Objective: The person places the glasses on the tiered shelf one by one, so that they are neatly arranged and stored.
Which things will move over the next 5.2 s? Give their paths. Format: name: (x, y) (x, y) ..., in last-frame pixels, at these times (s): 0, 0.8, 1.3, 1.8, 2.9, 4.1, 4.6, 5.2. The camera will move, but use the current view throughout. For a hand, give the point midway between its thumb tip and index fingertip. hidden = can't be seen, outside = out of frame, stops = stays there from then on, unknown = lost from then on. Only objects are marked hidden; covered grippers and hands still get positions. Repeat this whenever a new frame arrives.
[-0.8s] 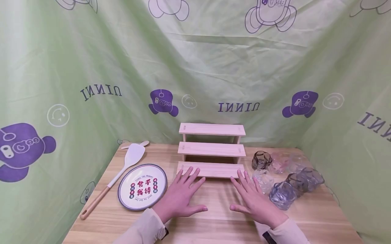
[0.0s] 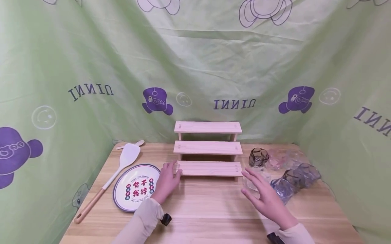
blue faceted glass: (282, 190) (282, 190) (275, 193) (274, 195) (283, 187) (185, 117) stops
right hand: (244, 183) (289, 188) (284, 192) (278, 194) (281, 182) (184, 117) (250, 158) (261, 171)

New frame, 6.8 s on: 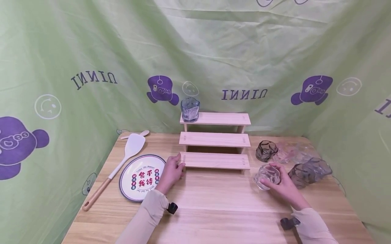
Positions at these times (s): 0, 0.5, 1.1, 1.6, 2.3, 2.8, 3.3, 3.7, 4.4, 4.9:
clear faceted glass: (267, 177) (267, 177) (267, 177) (267, 177) (261, 158) (222, 116) (216, 111) stops
right hand: (268, 172) (268, 172) (270, 172) (270, 174) (260, 153) (221, 110) (214, 107) (225, 115) (291, 158) (297, 166)

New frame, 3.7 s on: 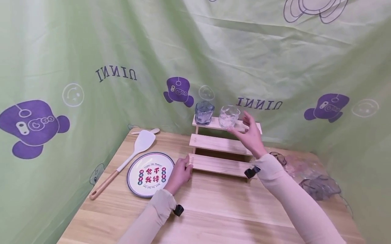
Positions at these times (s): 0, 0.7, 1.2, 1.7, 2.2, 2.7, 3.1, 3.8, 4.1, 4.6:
smoky gray faceted glass: (310, 189) (310, 189) (308, 189) (307, 189) (302, 188) (299, 189) stops
right hand: (238, 121) (302, 171) (307, 179) (307, 179) (304, 177) (301, 180) (299, 180) (301, 182) (302, 184) (297, 187)

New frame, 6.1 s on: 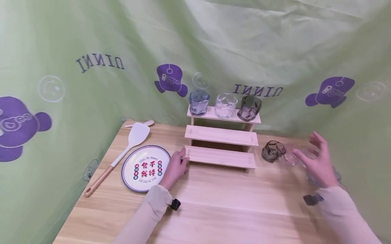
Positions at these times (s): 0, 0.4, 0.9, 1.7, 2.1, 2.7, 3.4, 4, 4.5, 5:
blue faceted glass: (324, 176) (325, 174) (308, 180) (302, 178) (301, 178) (300, 178) (219, 137) (200, 129) stops
right hand: (305, 142) (334, 174) (313, 172) (305, 174) (304, 176) (303, 176) (217, 138) (197, 126) (201, 128) (202, 129)

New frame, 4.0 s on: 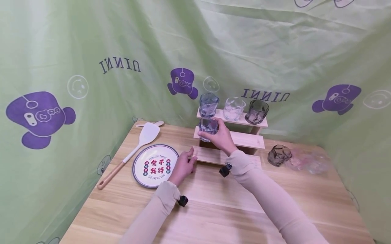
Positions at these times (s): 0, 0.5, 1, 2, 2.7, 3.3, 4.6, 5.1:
smoky gray faceted glass: (279, 155) (279, 155) (279, 155) (278, 156) (276, 165) (276, 167) (278, 159) (235, 133)
right hand: (206, 126) (210, 128) (211, 129) (279, 150) (278, 159) (276, 162) (277, 153) (235, 128)

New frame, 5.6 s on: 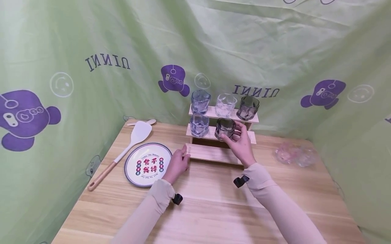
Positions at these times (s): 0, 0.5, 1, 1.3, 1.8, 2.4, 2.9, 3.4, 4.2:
clear faceted glass: (305, 157) (305, 157) (305, 157) (305, 157) (306, 163) (303, 170) (301, 170) (300, 172) (289, 164)
right hand: (228, 129) (230, 128) (285, 136) (319, 141) (319, 150) (309, 160) (305, 164) (305, 166) (292, 160)

